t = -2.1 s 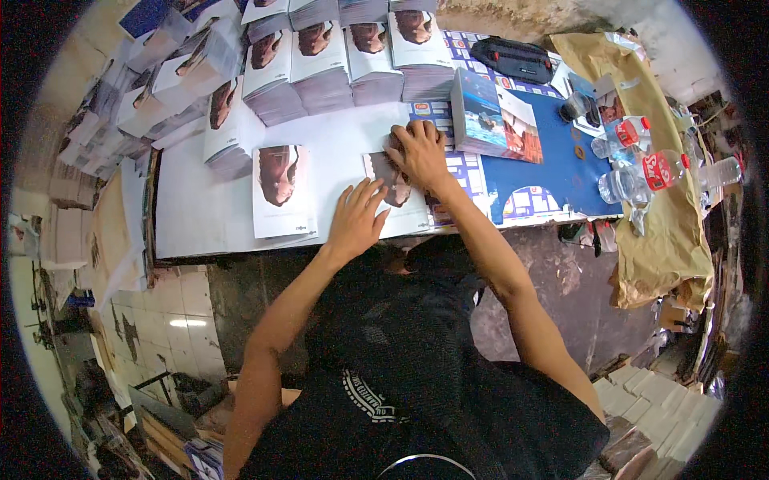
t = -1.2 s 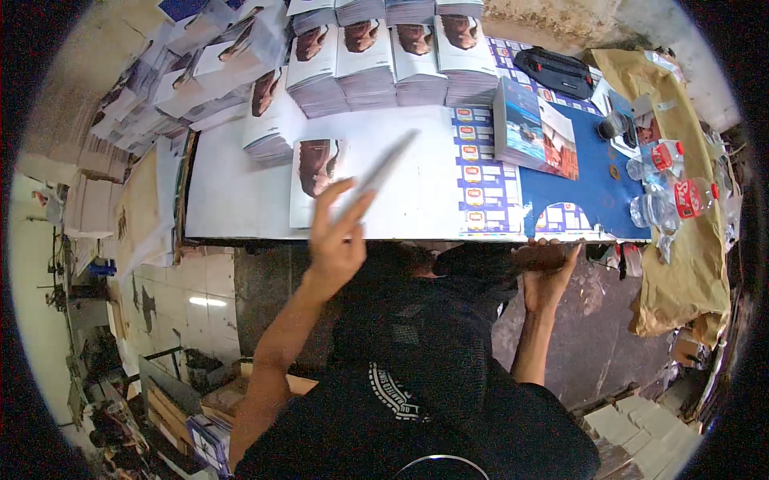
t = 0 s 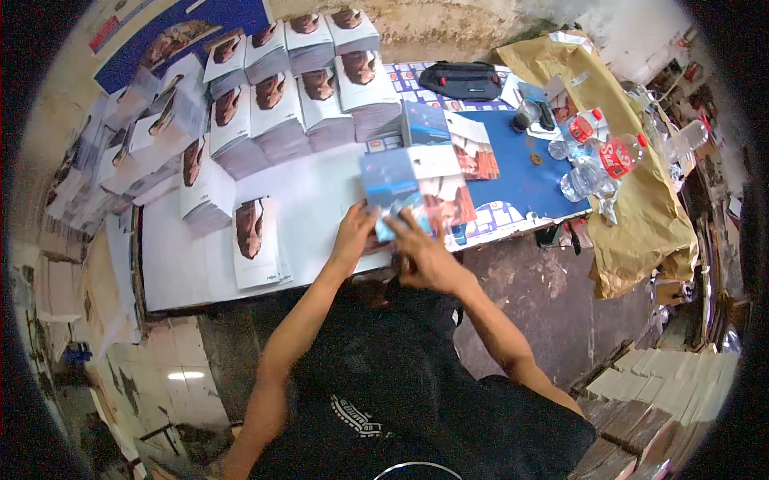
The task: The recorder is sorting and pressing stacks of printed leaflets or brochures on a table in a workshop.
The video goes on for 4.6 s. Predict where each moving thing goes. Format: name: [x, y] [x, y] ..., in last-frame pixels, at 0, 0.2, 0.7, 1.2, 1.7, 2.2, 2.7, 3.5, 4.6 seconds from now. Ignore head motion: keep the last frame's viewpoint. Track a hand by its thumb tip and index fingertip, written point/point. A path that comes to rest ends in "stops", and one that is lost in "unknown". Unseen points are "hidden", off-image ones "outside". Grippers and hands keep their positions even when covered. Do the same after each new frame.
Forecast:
dark brown cylindrical pressing tool: [406, 266] [434, 286] [431, 310] [390, 238] [381, 245] [382, 246] [418, 207] [364, 192] [424, 194]
printed leaflet with portrait cover: [418, 192] [380, 234] [371, 257] [364, 223] [361, 227] [360, 226] [366, 225] [365, 230] [259, 244]
left hand: [369, 207]/[372, 202] [342, 246]/[333, 228] [326, 271]/[313, 253] [339, 240]/[328, 227] [340, 240]/[330, 228] [347, 235]/[340, 214] [356, 244]/[352, 226] [357, 243]/[352, 226] [274, 273]/[271, 253]
right hand: [405, 273]/[393, 235] [416, 295]/[420, 262] [416, 276]/[404, 277] [379, 231]/[381, 215] [383, 238]/[377, 217] [383, 238]/[378, 222] [409, 194]/[424, 171] [353, 199]/[357, 180] [423, 215]/[414, 179]

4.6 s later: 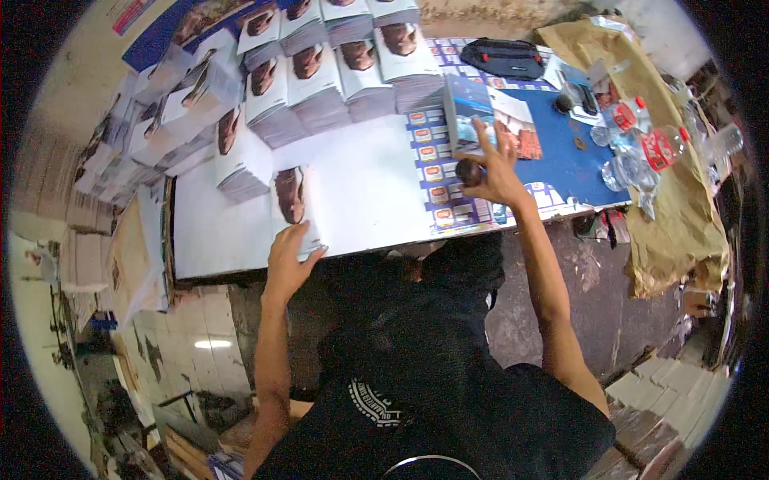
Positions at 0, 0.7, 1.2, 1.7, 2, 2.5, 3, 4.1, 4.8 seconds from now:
dark brown cylindrical pressing tool: [469, 172] [462, 274] [493, 291] [461, 232] [440, 211] [412, 206] [410, 204] [438, 202] [413, 196]
printed leaflet with portrait cover: [494, 120] [510, 144] [447, 211] [397, 203] [405, 193] stops
left hand: [310, 242]/[308, 221] [466, 138]/[456, 156] [401, 231]/[399, 227] [357, 220]/[348, 208] [367, 209]/[362, 198] [370, 209]/[367, 200] [372, 209]/[368, 199] [392, 218]/[386, 196] [394, 218]/[388, 197]
right hand: [466, 193]/[460, 156] [466, 243]/[466, 236] [499, 253]/[484, 233] [445, 189]/[432, 194] [421, 189]/[427, 176] [410, 201]/[412, 176] [415, 204]/[415, 185] [425, 208]/[435, 179] [404, 201]/[407, 181]

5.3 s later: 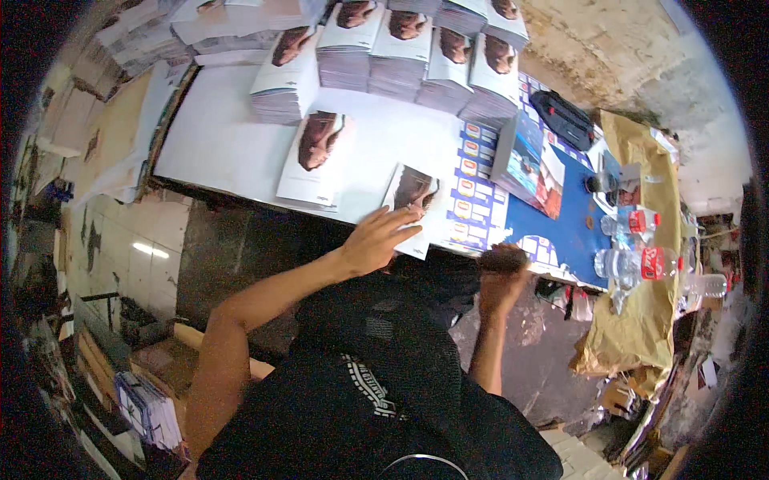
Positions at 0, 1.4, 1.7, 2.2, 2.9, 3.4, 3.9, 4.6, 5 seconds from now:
dark brown cylindrical pressing tool: [502, 260] [498, 299] [463, 306] [453, 226] [439, 220] [478, 212] [444, 165] [468, 255] [506, 257]
printed leaflet with portrait cover: [408, 209] [295, 157] stops
printed leaflet with portrait cover: [536, 166] [413, 213] [422, 220] [432, 196] [428, 194] [429, 194] [429, 195] [427, 195] [331, 153]
left hand: [394, 241]/[418, 220] [371, 202]/[372, 188] [378, 213]/[373, 189] [401, 202]/[395, 181] [406, 203]/[402, 179] [412, 209]/[417, 186] [412, 209]/[414, 187] [432, 246]/[446, 209] [311, 201]/[327, 186]
right hand: [509, 251]/[505, 244] [513, 274]/[506, 271] [468, 276]/[452, 266] [446, 207]/[457, 188] [436, 215]/[446, 188] [486, 195]/[506, 181] [451, 175]/[452, 151] [472, 267]/[479, 243] [513, 248]/[511, 236]

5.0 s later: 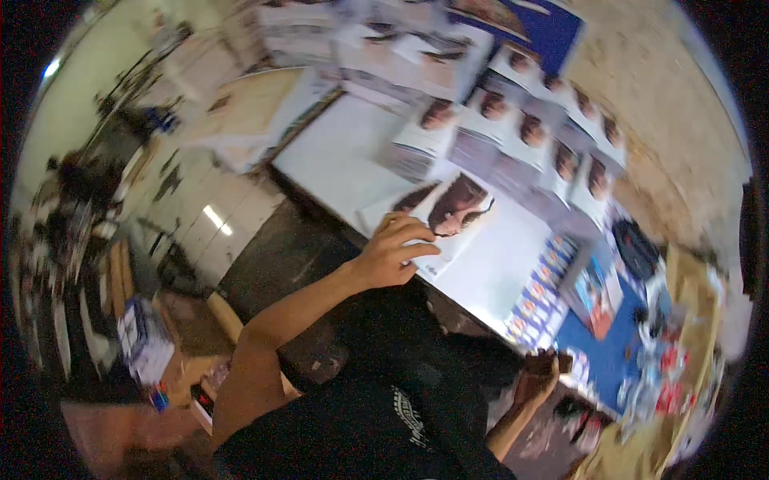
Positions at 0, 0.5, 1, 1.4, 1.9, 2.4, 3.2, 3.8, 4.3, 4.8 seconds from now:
dark brown cylindrical pressing tool: [547, 364] [449, 261] [580, 327] hidden hidden hidden [516, 306] [502, 296] [502, 297] [542, 316]
printed leaflet with portrait cover: [449, 224] [427, 211] [424, 220] [415, 210] stops
printed leaflet with portrait cover: [597, 292] [597, 292] [598, 287] [578, 287] [550, 287] [500, 297] [500, 288] stops
left hand: [415, 255]/[435, 249] [408, 213]/[388, 199] [392, 226]/[375, 206] [372, 250]/[368, 236] [533, 269]/[527, 285] [477, 291]/[476, 279] [479, 280]/[480, 267] [480, 283]/[478, 269] [480, 298]/[492, 281] [478, 298]/[492, 280]
right hand: [556, 357]/[558, 346] [440, 259]/[442, 262] [586, 297]/[592, 292] [581, 274]/[590, 267] [538, 275]/[545, 264] [493, 310]/[498, 297] [513, 293]/[527, 281] [506, 295]/[521, 280] [509, 294]/[524, 280] [532, 307]/[560, 299]

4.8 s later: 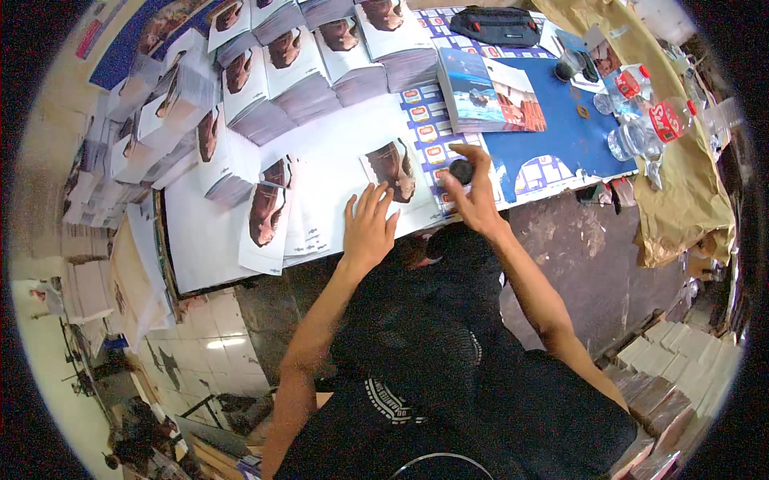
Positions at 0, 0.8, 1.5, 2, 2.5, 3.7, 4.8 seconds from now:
dark brown cylindrical pressing tool: [459, 173] [401, 167] [522, 211] [413, 224] [319, 216] [474, 260] [426, 193]
printed leaflet with portrait cover: [400, 186] [396, 189] [328, 223] [281, 213] [286, 192] stops
printed leaflet with portrait cover: [495, 92] [495, 92] [495, 92] [495, 92] [495, 92] [485, 102] [402, 184]
left hand: [395, 213]/[389, 188] [394, 213]/[387, 191] [304, 266]/[316, 252] [265, 226]/[245, 223] [276, 212]/[271, 221] [439, 122]/[437, 127] [373, 193]/[368, 183]
right hand: [441, 176]/[459, 141] [393, 174]/[404, 148] [552, 198]/[525, 189] [396, 243]/[391, 216] [314, 231]/[321, 199] [475, 232]/[464, 228] [415, 182]/[419, 155]

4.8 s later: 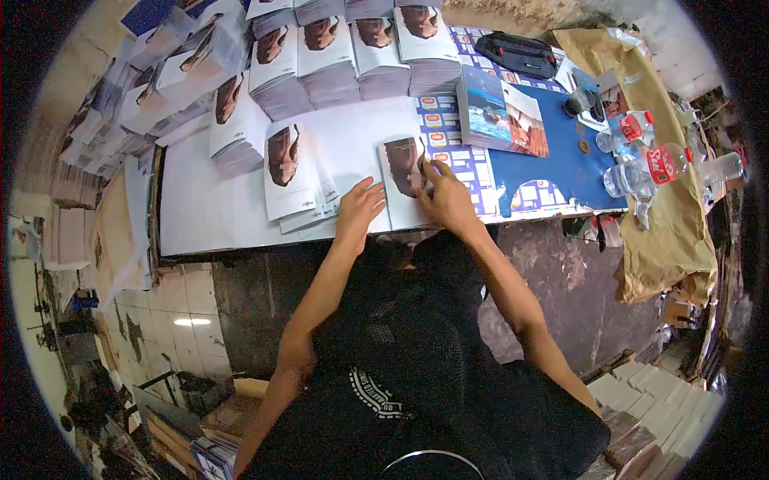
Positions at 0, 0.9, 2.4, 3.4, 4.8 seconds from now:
dark brown cylindrical pressing tool: [427, 196] [417, 192] [413, 139] [477, 179] [454, 222]
printed leaflet with portrait cover: [406, 182] [404, 185] [410, 188] [288, 175] [277, 182]
printed leaflet with portrait cover: [506, 113] [506, 113] [506, 113] [504, 111] [411, 194]
left hand: [377, 187]/[372, 177] [382, 191]/[371, 177] [399, 203]/[397, 182] [286, 220]/[293, 190] [384, 210]/[370, 185]
right hand: [418, 183]/[426, 159] [418, 185]/[423, 169] [402, 143]/[409, 122] [475, 198]/[469, 163] [445, 202]/[444, 191]

